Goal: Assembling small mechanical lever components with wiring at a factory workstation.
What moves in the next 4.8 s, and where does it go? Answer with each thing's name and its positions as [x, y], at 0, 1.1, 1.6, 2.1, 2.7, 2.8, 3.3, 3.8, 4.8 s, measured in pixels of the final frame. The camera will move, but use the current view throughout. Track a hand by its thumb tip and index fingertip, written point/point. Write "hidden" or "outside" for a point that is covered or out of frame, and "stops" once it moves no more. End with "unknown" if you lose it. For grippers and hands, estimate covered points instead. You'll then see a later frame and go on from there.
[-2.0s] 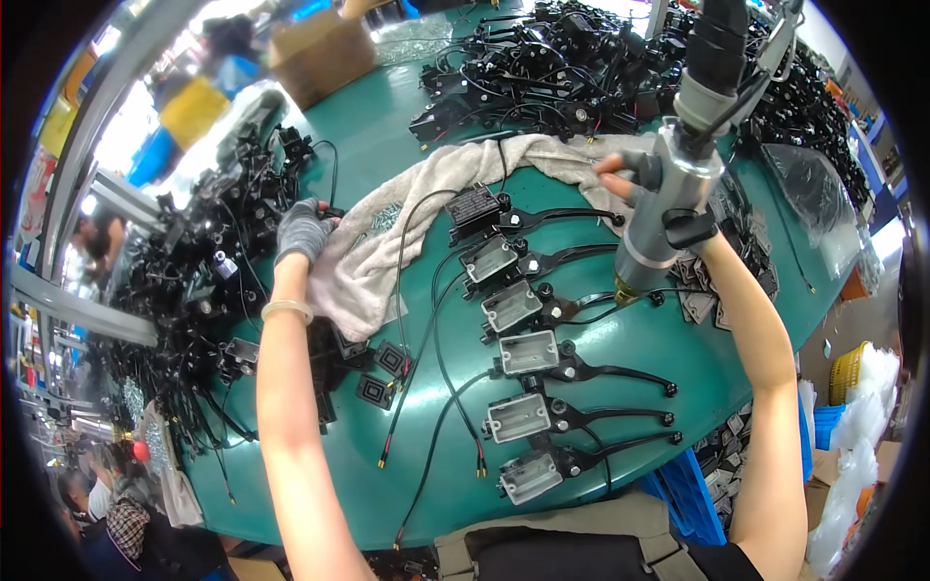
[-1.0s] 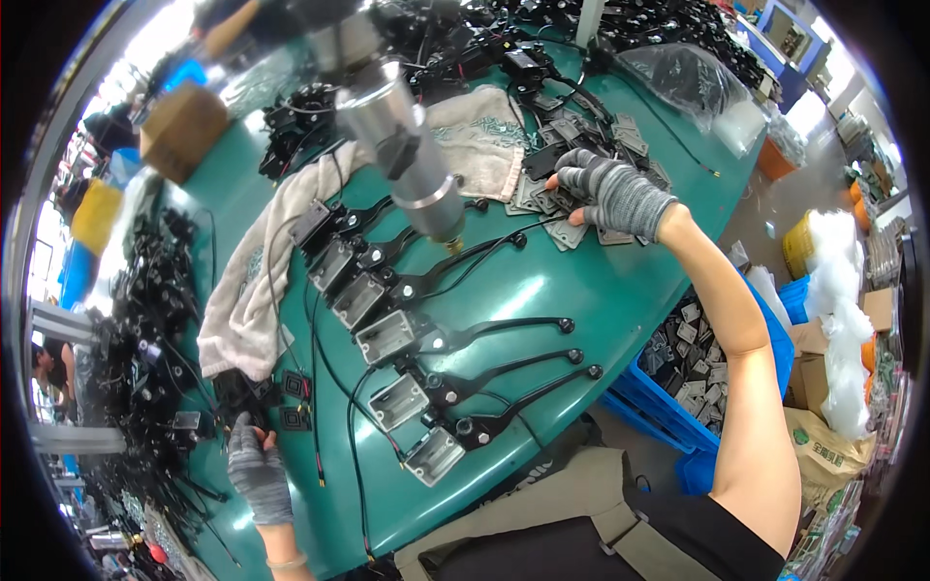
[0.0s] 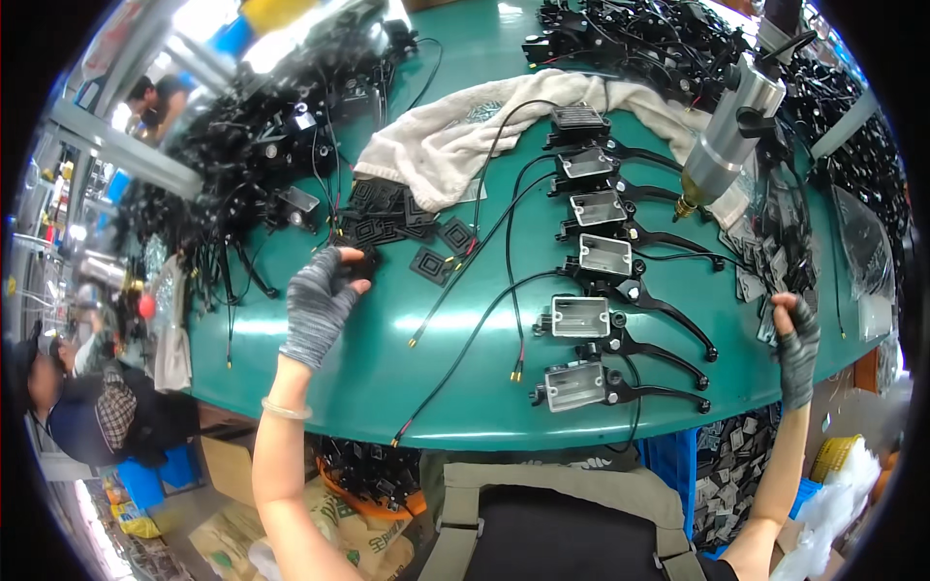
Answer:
black rubber gasket: [362, 264] [380, 253] [379, 257] [402, 279] [436, 271] [434, 267] [435, 255] [585, 156] [577, 162]
black reservoir lid: hidden [755, 355] [745, 351] [745, 351] [745, 351] [745, 351] [745, 351] [745, 351] [619, 125]
left hand: [361, 284]/[354, 261] [374, 264]/[370, 238] [366, 256]/[349, 238] [433, 274]/[407, 269] [458, 275]/[433, 263] [458, 274]/[434, 260] [466, 268]/[447, 257] [582, 175]/[563, 161] [559, 184]/[571, 153]
right hand: [777, 312]/[775, 296] [755, 361]/[767, 330] [762, 298]/[764, 288] [627, 147]/[625, 149] [614, 155]/[627, 162] [614, 151]/[628, 162] [743, 163]/[742, 165] [746, 372]/[755, 338] [617, 145]/[611, 113]

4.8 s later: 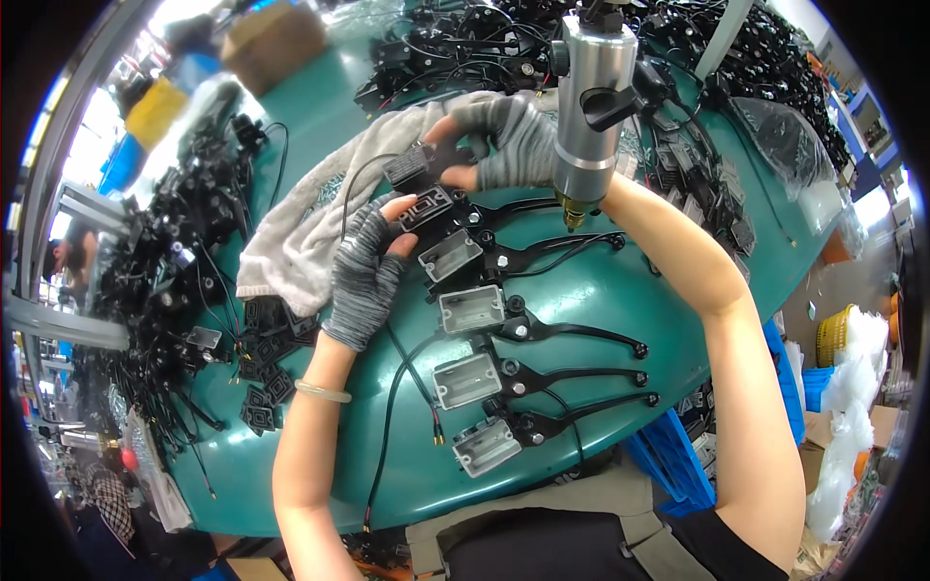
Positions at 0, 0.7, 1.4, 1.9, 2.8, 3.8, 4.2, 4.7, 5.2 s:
black reservoir lid: [449, 155] [395, 222] [428, 204] stops
black rubber gasket: hidden hidden hidden [268, 309] [323, 430] [445, 254] [451, 257] [427, 261] hidden
black reservoir lid: hidden hidden hidden hidden hidden [675, 323] [660, 237] [451, 251] [446, 253]
left hand: [415, 240]/[415, 204] [431, 241]/[398, 186] [413, 255]/[399, 216] [266, 318]/[267, 288] [321, 446]/[313, 426] [430, 277]/[419, 255] [445, 286]/[446, 251] [434, 295]/[419, 227] [451, 289]/[442, 262]
right hand: [453, 179]/[440, 144] [434, 231]/[421, 212] [628, 191]/[631, 164] [684, 244]/[671, 209] [668, 274]/[671, 255] [670, 337]/[684, 302] [654, 253]/[654, 223] [467, 264]/[451, 238] [480, 269]/[461, 248]

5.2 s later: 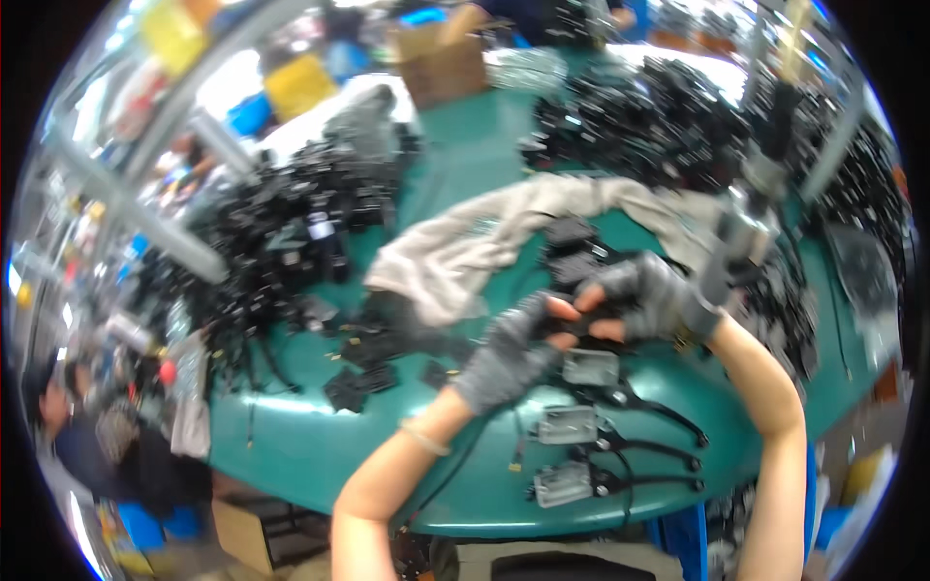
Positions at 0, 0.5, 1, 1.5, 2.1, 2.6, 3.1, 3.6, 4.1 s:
black rubber gasket: hidden hidden hidden hidden [456, 372] [450, 377] [402, 363] [483, 362] [587, 358]
black reservoir lid: hidden hidden hidden hidden hidden [748, 402] [731, 403] [734, 413] [703, 413]
left hand: [570, 343]/[570, 319] [586, 334]/[578, 309] [489, 352]/[481, 336] [442, 380]/[433, 359] [453, 387]/[444, 370] [437, 388]/[440, 375] [389, 380]/[394, 358] [464, 390]/[468, 372] [552, 376]/[577, 358]
right hand: [600, 333]/[590, 312] [611, 324]/[596, 301] [761, 349]/[759, 336] [755, 388]/[765, 361] [772, 389]/[784, 355] [757, 400]/[756, 382] [721, 433]/[749, 380] [726, 426]/[743, 399] [692, 426]/[710, 393]

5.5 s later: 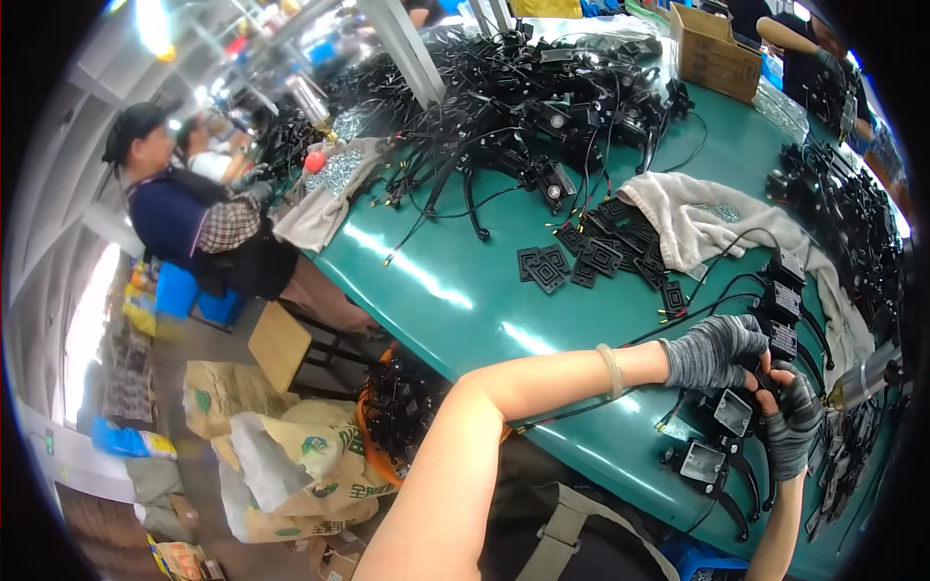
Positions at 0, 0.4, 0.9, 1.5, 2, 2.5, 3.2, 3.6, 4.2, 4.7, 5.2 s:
black rubber gasket: hidden hidden hidden hidden [597, 291] [563, 276] [723, 406] [712, 399] hidden hidden hidden
black reservoir lid: hidden hidden hidden hidden hidden [775, 513] [785, 514] [766, 432] [727, 415] stops
left hand: [747, 387]/[759, 365] [746, 394]/[757, 373] [733, 369]/[745, 344] [598, 291]/[612, 270] [573, 289]/[585, 274] [558, 287]/[566, 276] [703, 408]/[720, 398] [688, 421]/[731, 375] [688, 421]/[718, 383] [686, 419]/[719, 377] [697, 426]/[727, 377]
right hand: [760, 397]/[774, 374] [766, 411]/[778, 388] [817, 469]/[826, 454] [815, 489]/[829, 476] [819, 506]/[830, 493] [772, 526]/[795, 511] [769, 522]/[789, 507] [744, 447]/[766, 418] [724, 433]/[730, 412] [731, 436]/[730, 416] [733, 443]/[733, 420]

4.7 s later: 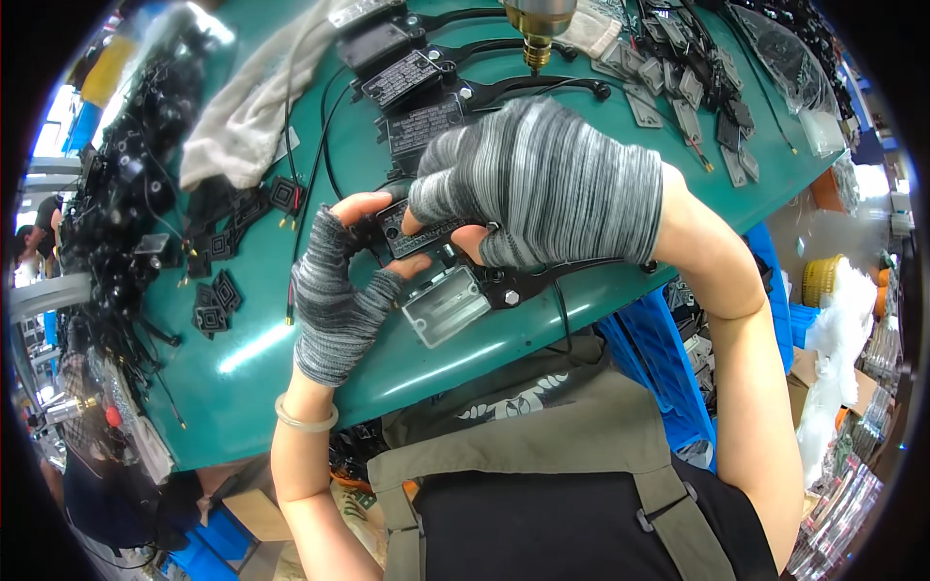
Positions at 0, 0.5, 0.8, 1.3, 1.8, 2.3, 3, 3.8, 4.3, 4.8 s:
black rubber gasket: hidden hidden hidden hidden hidden [264, 207] [294, 331] [441, 299] [430, 298] [440, 295]
black reservoir lid: hidden hidden hidden hidden hidden hidden [706, 201] [685, 186] [689, 183] [570, 249]
left hand: [415, 262]/[382, 197] [429, 257]/[387, 187] [427, 258]/[398, 202] [431, 266]/[415, 217] [293, 208]/[297, 191] [255, 227]/[242, 207] [302, 353]/[287, 336] [419, 329]/[429, 312] [426, 328]/[422, 306] [444, 332]/[442, 270]
right hand: [466, 229]/[434, 215] [475, 234]/[441, 216] [462, 235]/[435, 214] [628, 158]/[619, 129] [731, 177]/[738, 151] [737, 160]/[734, 143] [701, 222]/[708, 173] [674, 201]/[686, 167] [681, 197]/[694, 170] [564, 271]/[569, 209]

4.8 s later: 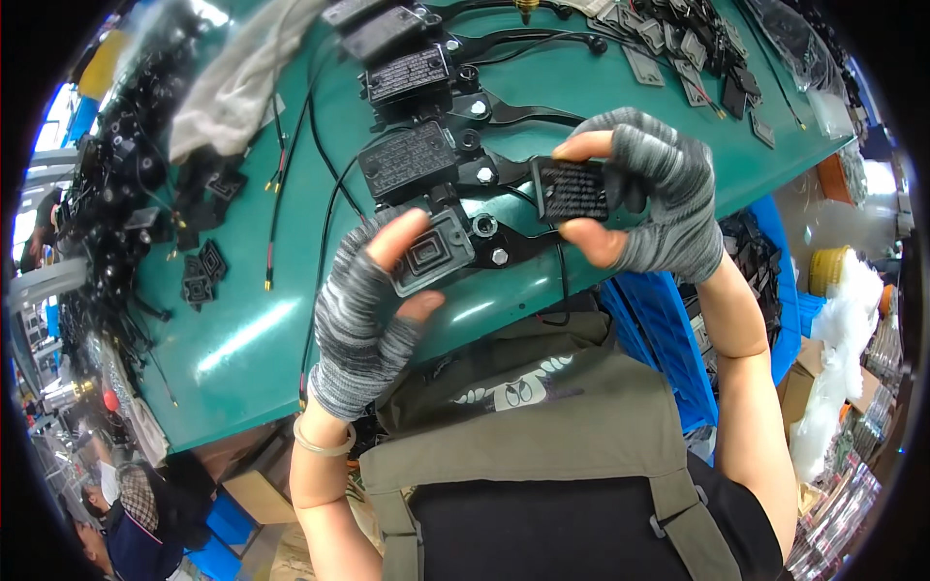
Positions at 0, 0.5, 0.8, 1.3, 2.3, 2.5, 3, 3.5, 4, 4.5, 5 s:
black reservoir lid: [571, 190] [418, 263] [436, 254] stops
left hand: [435, 294]/[430, 222] [442, 291]/[391, 226] [454, 292]/[423, 239] [239, 169]/[241, 156] [262, 170]/[260, 167] [271, 172]/[265, 169] [233, 192]/[235, 185] [269, 31]/[273, 27] outside [349, 8]/outside [360, 9]/outside
right hand: [566, 223]/[569, 155] [461, 297]/[434, 255] [479, 292]/[442, 250] [479, 108]/[443, 88] [321, 138]/[318, 128] [323, 143]/[324, 130] [305, 159]/[300, 139] outside outside outside outside

